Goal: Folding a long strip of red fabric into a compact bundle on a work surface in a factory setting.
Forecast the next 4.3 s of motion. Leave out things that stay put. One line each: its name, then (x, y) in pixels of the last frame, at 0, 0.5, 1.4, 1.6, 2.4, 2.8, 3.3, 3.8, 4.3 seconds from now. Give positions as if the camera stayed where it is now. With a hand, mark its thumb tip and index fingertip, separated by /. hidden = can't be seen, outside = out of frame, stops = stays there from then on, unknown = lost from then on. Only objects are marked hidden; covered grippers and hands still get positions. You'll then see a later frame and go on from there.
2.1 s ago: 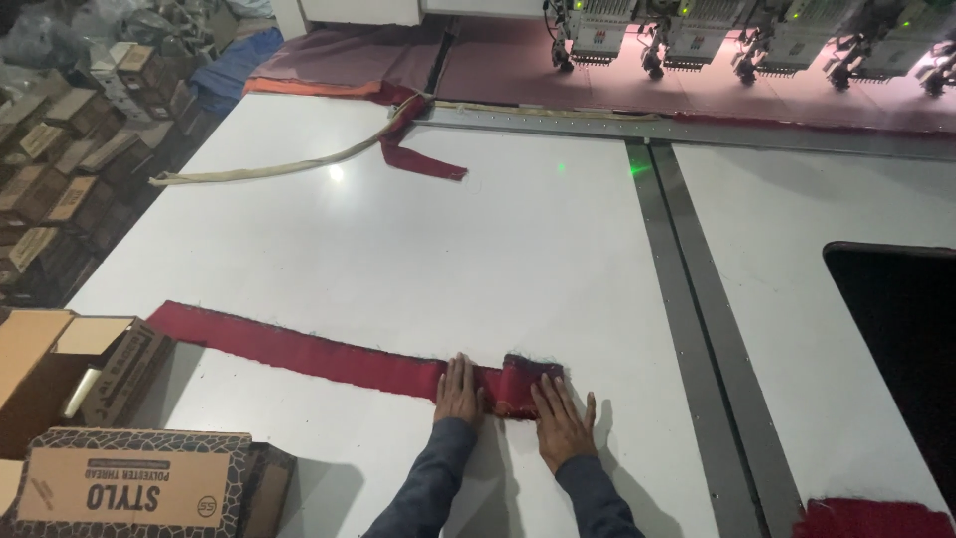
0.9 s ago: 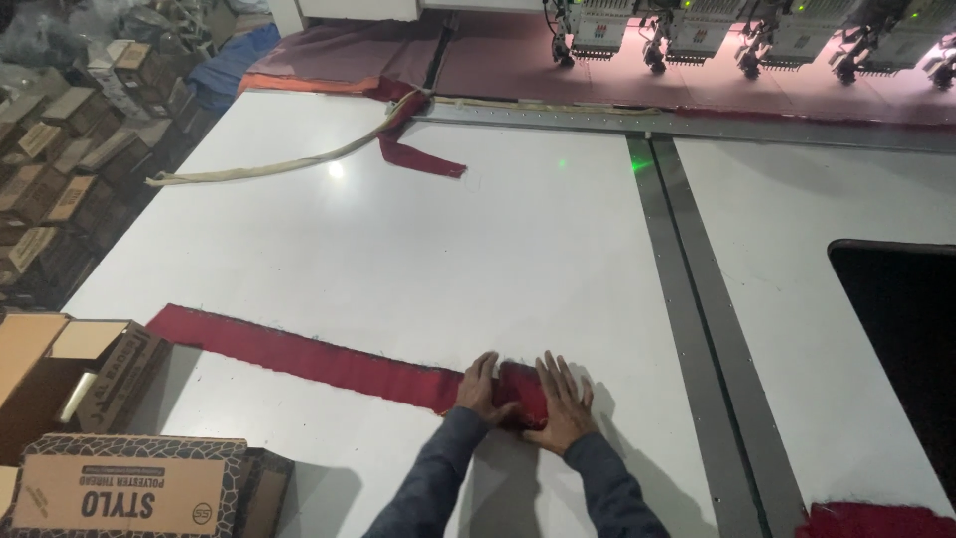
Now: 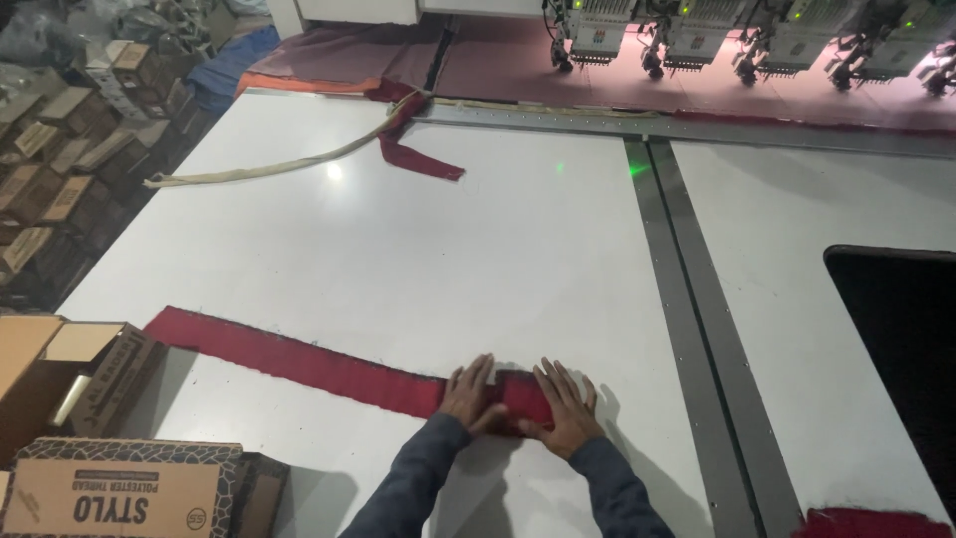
long red fabric strip: (361, 380) (355, 380) (361, 382) (363, 385) (376, 378) (381, 380) (386, 384) (378, 383) (376, 383)
left hand: (506, 408)/(492, 358) (456, 387)/(427, 354) (530, 405)/(511, 389) (527, 404)/(512, 390) (538, 401)/(516, 378) (527, 402)/(518, 378) (545, 397)/(536, 385) (530, 367)/(528, 382) (525, 389)/(513, 397)
right hand: (518, 424)/(535, 368) (516, 416)/(527, 375) (545, 438)/(537, 379) (534, 446)/(556, 375) (560, 409)/(588, 399) (559, 401)/(586, 397) (568, 392)/(590, 390) (575, 375)/(559, 372) (538, 395)/(534, 383)

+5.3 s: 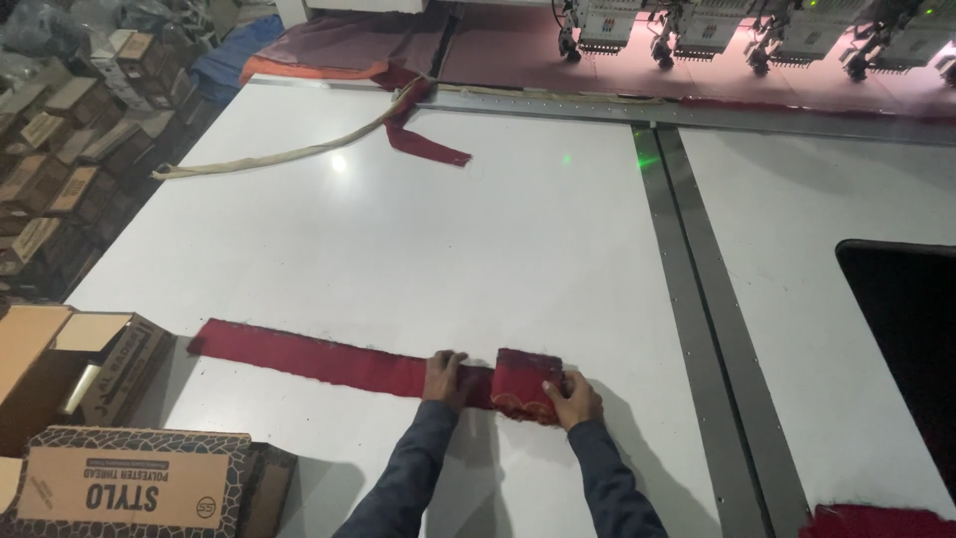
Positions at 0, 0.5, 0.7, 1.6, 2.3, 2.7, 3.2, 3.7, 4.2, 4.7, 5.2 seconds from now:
long red fabric strip: (384, 372) (382, 371) (383, 372) (375, 374) (383, 375) (398, 381) (407, 390) (406, 390) (403, 393) (395, 386) (393, 378)
left hand: (474, 378)/(466, 355) (503, 420)/(513, 336) (503, 421)/(515, 340) (474, 399)/(471, 356) (515, 397)/(513, 370) (517, 405)/(531, 382) (529, 384)/(530, 379) (524, 383)/(507, 385) (483, 390)/(484, 377) (480, 393)/(486, 385) (479, 391)/(488, 377)
right hand: (544, 382)/(558, 376) (542, 425)/(540, 343) (542, 423)/(540, 349) (518, 414)/(519, 371) (542, 387)/(562, 382) (561, 382)/(570, 382) (563, 360)/(564, 361) (539, 388)/(534, 374) (515, 412)/(533, 354) (505, 413)/(511, 347) (503, 426)/(508, 363)

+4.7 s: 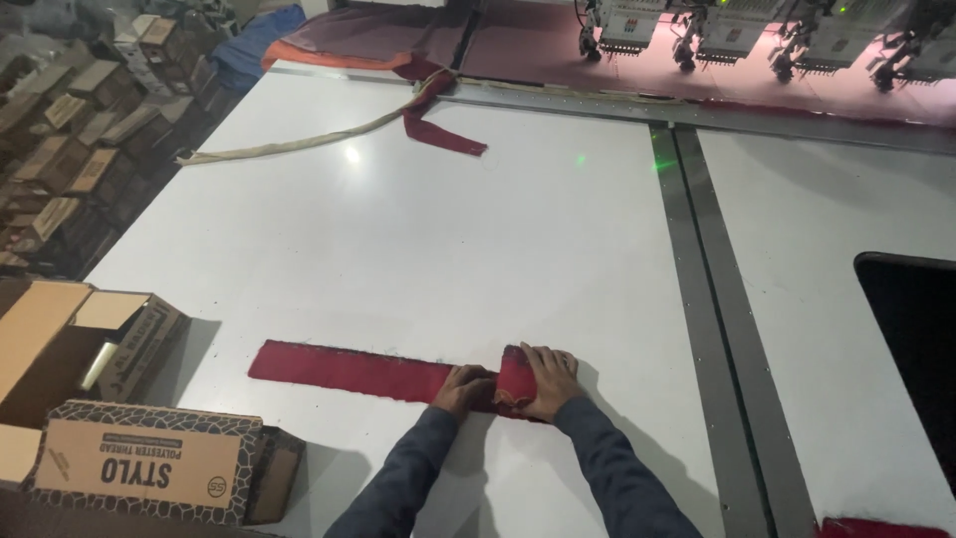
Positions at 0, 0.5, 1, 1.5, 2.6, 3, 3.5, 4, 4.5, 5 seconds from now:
long red fabric strip: (403, 378) (402, 370) (411, 369) (417, 374) (451, 371) (438, 359) (438, 362) (435, 359) (433, 358) (444, 353)
left hand: (488, 389)/(494, 381) (486, 388)/(496, 374) (505, 385)/(512, 365) (477, 380)/(474, 366) (548, 387)/(544, 381) (534, 357)/(530, 366) (515, 349)/(519, 375) (479, 365)/(481, 354) (476, 387)/(483, 349) (507, 376)/(506, 357)
right hand: (513, 410)/(520, 345) (510, 423)/(517, 360) (528, 406)/(571, 356) (550, 396)/(574, 389) (573, 373)/(602, 372) (569, 352)/(569, 356) (534, 419)/(534, 366) (542, 405)/(528, 368) (529, 409)/(525, 370) (541, 376)/(556, 374)

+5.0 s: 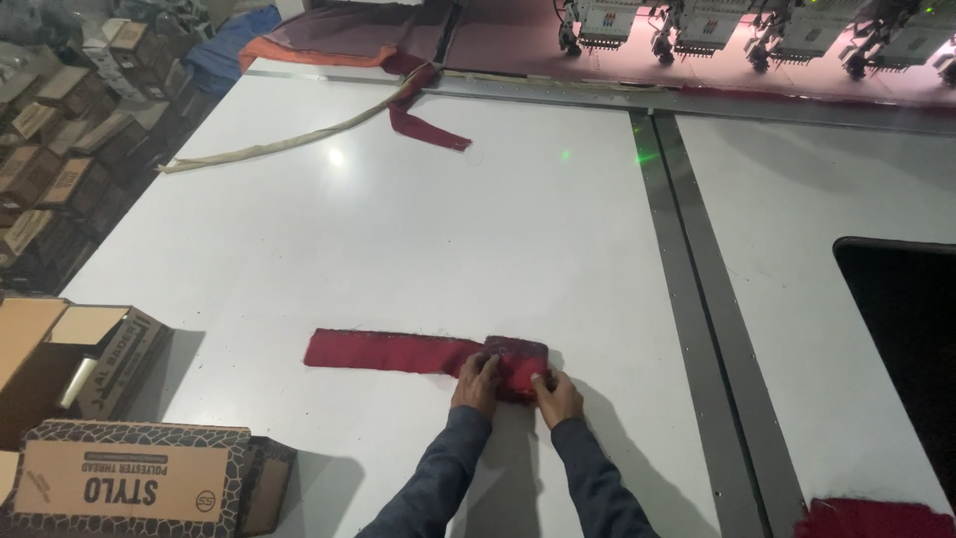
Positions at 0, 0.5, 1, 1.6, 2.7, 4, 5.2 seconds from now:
long red fabric strip: (433, 354) (440, 356) (443, 365) (439, 369) (421, 375) (450, 370) (440, 368)
left hand: (497, 374)/(496, 355) (485, 367)/(487, 351) (494, 385)/(479, 369) (514, 415)/(481, 363) (501, 411)/(473, 365) (513, 367)/(497, 359) (472, 365)/(478, 354)
right hand: (531, 372)/(546, 370) (531, 376)/(549, 371) (561, 373)/(575, 376) (516, 396)/(561, 337) (501, 405)/(501, 334) (513, 376)/(544, 351) (536, 402)/(513, 364)

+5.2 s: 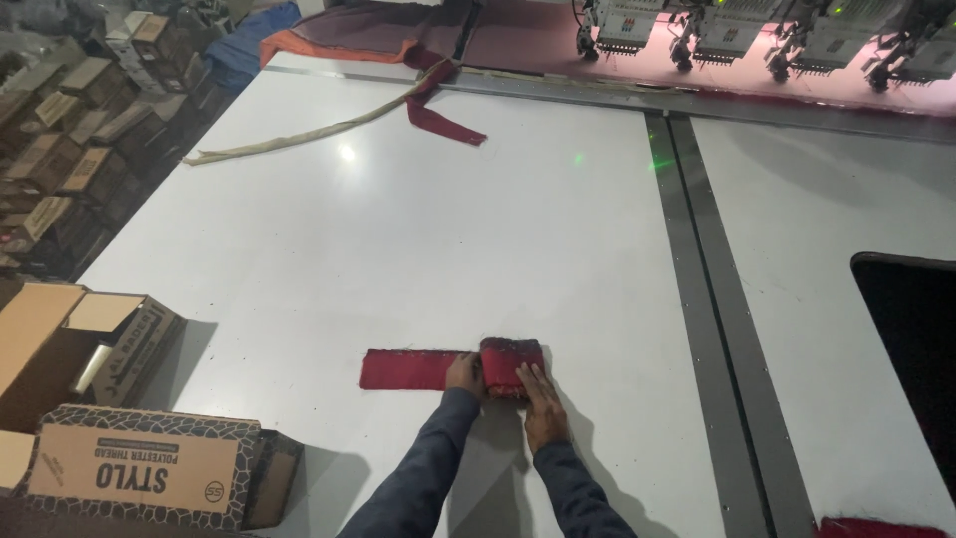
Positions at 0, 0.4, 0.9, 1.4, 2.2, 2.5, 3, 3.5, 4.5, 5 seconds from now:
long red fabric strip: (445, 368) (444, 368) (445, 366) (447, 366) (479, 363) (488, 360) (490, 358) (478, 355) (501, 366) (501, 365)
left hand: (477, 366)/(483, 355) (498, 371)/(474, 347) (488, 381)/(495, 348) (488, 385)/(497, 348) (529, 373)/(516, 359) (532, 377)/(523, 357) (527, 375)/(529, 352) (509, 386)/(516, 377) (474, 391)/(485, 358) (473, 385)/(482, 364)
right hand: (541, 405)/(518, 366) (526, 402)/(511, 373) (504, 392)/(507, 360) (525, 381)/(525, 358) (546, 374)/(565, 368) (544, 372)/(568, 363) (525, 376)/(556, 352) (519, 387)/(538, 347) (538, 375)/(537, 372) (546, 371)/(550, 369)

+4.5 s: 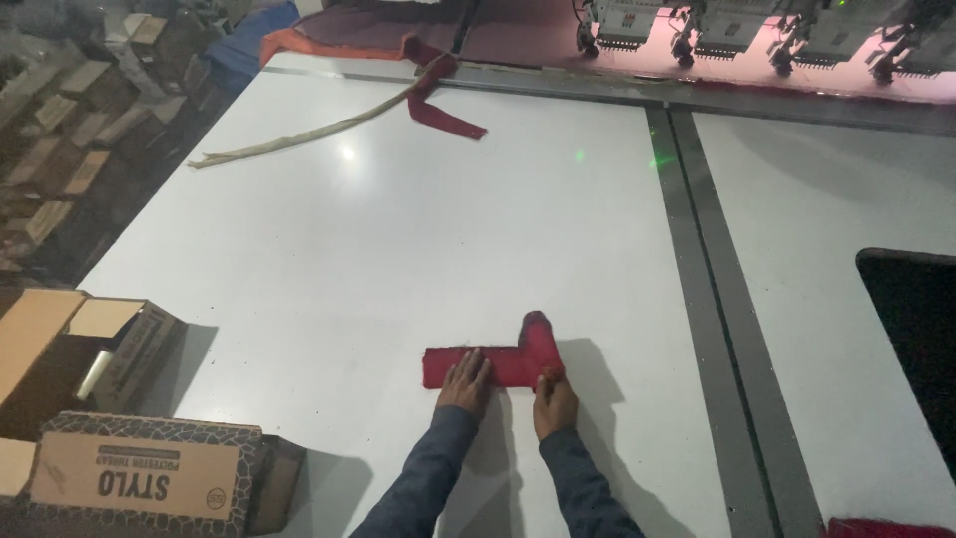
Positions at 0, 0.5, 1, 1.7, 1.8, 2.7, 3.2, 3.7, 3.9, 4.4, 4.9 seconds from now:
long red fabric strip: (505, 366) (505, 365) (520, 365) (537, 363) (537, 364) (495, 353) (489, 368) (490, 370) (489, 372) (498, 376) (512, 376)
left hand: (478, 392)/(488, 358) (477, 386)/(485, 365) (537, 401)/(505, 338) (547, 401)/(525, 328) (541, 398)/(523, 333) (509, 360)/(512, 373) (483, 380)/(487, 347) (461, 369)/(440, 358) (465, 372)/(433, 355) (454, 379)/(446, 369) (475, 358)/(477, 368)
right hand: (542, 375)/(541, 373) (550, 371)/(554, 370) (555, 376)/(562, 376) (556, 371)/(570, 371) (556, 374)/(569, 370) (536, 393)/(531, 351) (524, 401)/(506, 361) (523, 363)/(545, 352) (502, 375)/(529, 358) (509, 379)/(529, 373) (516, 378)/(538, 375)

